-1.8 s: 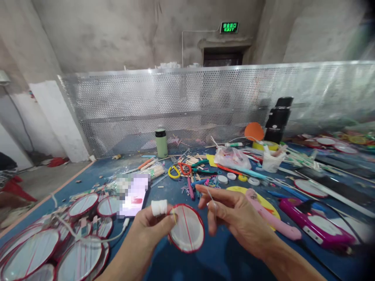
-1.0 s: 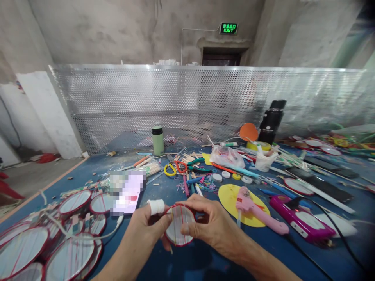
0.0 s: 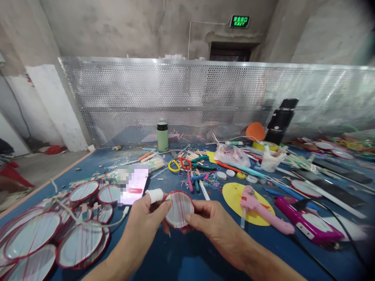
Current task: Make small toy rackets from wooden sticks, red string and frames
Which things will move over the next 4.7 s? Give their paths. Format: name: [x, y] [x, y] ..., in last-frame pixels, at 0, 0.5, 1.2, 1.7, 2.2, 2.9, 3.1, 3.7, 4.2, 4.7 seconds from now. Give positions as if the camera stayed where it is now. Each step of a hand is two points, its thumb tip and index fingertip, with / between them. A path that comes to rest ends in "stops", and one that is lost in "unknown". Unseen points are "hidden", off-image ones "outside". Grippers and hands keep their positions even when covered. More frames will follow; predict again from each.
small red-rimmed round racket frame: [179, 209] [178, 210] [180, 215] [180, 223] [181, 229] stops
left hand: [175, 200]/[175, 206] [174, 200]/[175, 206] [178, 202]/[176, 214] [180, 209]/[176, 219] [181, 214]/[178, 224] stops
right hand: [182, 214]/[175, 218] [186, 218]/[176, 219] [198, 229]/[185, 216] [196, 229]/[182, 224] [191, 220]/[185, 227] [192, 212]/[190, 224] [195, 210]/[193, 224] [189, 217]/[187, 225] stops

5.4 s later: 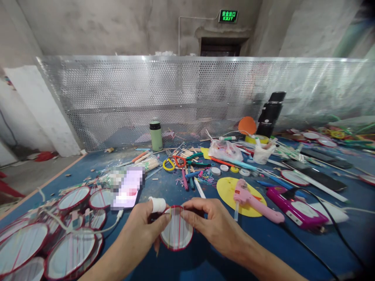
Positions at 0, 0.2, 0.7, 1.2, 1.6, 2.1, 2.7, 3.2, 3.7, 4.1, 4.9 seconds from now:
small red-rimmed round racket frame: [176, 228] [177, 228] [179, 229] [174, 218] [174, 219] [166, 200] [166, 201] [165, 200] [171, 207] [171, 209] [169, 206]
left hand: [176, 213]/[172, 226] [175, 213]/[172, 225] [179, 214]/[175, 225] [174, 207]/[168, 219] [173, 207]/[168, 218] [163, 195]/[162, 205] [162, 195]/[161, 204] [161, 195]/[159, 203] [168, 198]/[166, 208] [169, 200]/[166, 211] [165, 198]/[165, 211]
right hand: [180, 212]/[177, 219] [180, 212]/[177, 220] [184, 216]/[189, 221] [190, 195]/[188, 204] [187, 199]/[185, 205] [180, 210]/[176, 209] [180, 211]/[179, 218] [177, 213]/[177, 223] [189, 191]/[183, 191] [186, 191]/[181, 195] [176, 216]/[182, 226]

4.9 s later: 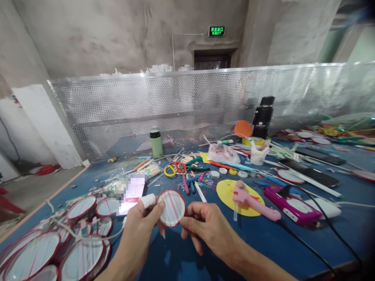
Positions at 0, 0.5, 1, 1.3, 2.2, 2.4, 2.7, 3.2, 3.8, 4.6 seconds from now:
right hand: [177, 217]/[184, 227] [175, 220]/[181, 225] [190, 223]/[178, 214] [189, 222]/[176, 215] [180, 209]/[180, 222] [179, 213]/[180, 226] [185, 215]/[181, 222] [187, 214]/[185, 220] [185, 217]/[185, 221] [182, 217]/[183, 224]

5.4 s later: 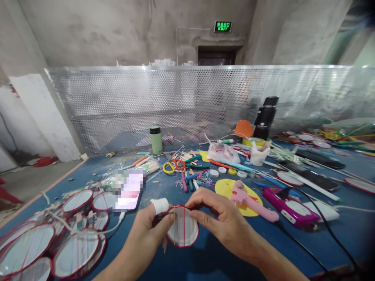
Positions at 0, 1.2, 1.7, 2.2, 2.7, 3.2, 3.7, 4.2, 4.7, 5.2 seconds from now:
small red-rimmed round racket frame: [182, 226] [183, 231] [174, 218] [168, 207] [173, 208] [199, 238] [189, 240] [187, 243] [189, 243] [187, 248]
left hand: [179, 211]/[178, 220] [180, 215]/[181, 224] [174, 207]/[170, 218] [163, 201]/[161, 208] [165, 198]/[164, 207] [189, 213]/[188, 232] [184, 216]/[179, 231] [182, 220]/[181, 237] [183, 218]/[180, 235] [181, 222]/[179, 238]
right hand: [190, 213]/[186, 213] [190, 212]/[192, 218] [193, 206]/[191, 202] [211, 249]/[210, 258] [220, 240]/[213, 246] [225, 227]/[210, 225] [205, 230]/[207, 239] [206, 232]/[206, 241] [205, 233]/[205, 241] [214, 226]/[210, 234]

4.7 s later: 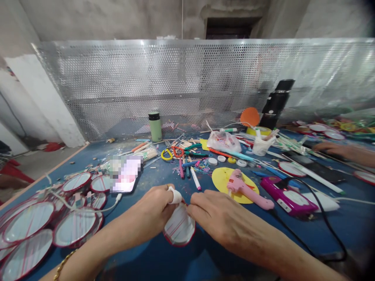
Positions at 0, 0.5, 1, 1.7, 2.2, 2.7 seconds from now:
small red-rimmed round racket frame: [179, 224] [178, 228] [179, 231] [180, 236] [182, 239] [182, 241]
left hand: [176, 202]/[171, 217] [174, 205]/[170, 220] [176, 207]/[172, 222] [182, 207]/[183, 225] [185, 211]/[189, 225] [186, 211]/[188, 228]
right hand: [196, 216]/[196, 223] [206, 210]/[201, 217] [203, 223]/[197, 228] [201, 222]/[195, 228] stops

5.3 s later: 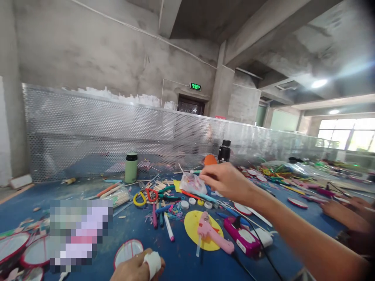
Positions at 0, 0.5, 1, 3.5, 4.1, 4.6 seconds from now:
flat wooden craft stick: hidden hidden hidden [158, 251] [155, 271] outside
purple-pink marker pen: [155, 216] [155, 216] [155, 216] [156, 210] [205, 222] outside

